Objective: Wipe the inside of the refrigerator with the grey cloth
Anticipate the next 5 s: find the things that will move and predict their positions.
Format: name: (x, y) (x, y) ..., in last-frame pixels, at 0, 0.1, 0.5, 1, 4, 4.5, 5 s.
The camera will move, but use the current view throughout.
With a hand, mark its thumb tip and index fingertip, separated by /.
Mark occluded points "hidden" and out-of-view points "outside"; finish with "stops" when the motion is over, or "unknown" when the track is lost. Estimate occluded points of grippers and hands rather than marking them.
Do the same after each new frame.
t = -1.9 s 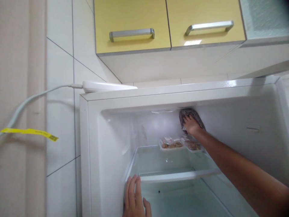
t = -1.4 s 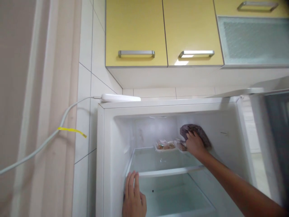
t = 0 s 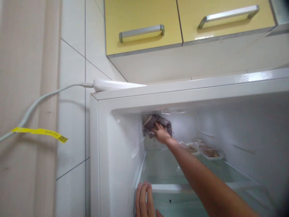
grey patterned cloth: (157, 125) (156, 130) (187, 122) (166, 124) (131, 149) hidden hidden
right hand: (156, 135)/(153, 129) (156, 139)/(151, 137) (184, 131)/(181, 123) (162, 131)/(160, 124) (228, 185)/(218, 177) stops

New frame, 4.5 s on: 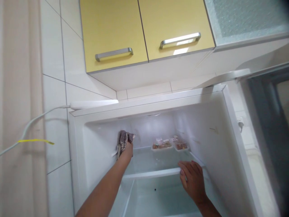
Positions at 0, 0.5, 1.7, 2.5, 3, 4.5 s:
grey patterned cloth: hidden hidden (126, 151) (130, 143) (130, 155) (123, 144)

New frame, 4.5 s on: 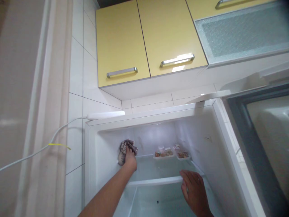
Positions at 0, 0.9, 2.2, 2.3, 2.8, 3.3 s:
grey patterned cloth: (127, 151) (129, 156) (133, 140) (134, 142) (134, 158) hidden
left hand: (135, 166)/(137, 157) (136, 168)/(137, 165) (140, 145)/(141, 146) (141, 147)/(141, 149) (143, 161)/(140, 161) unknown

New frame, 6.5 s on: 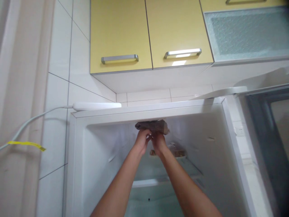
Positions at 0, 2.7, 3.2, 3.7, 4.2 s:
grey patterned cloth: (153, 127) hidden hidden (193, 127) (150, 119)
left hand: (151, 131)/(150, 130) (130, 182)/(134, 177) stops

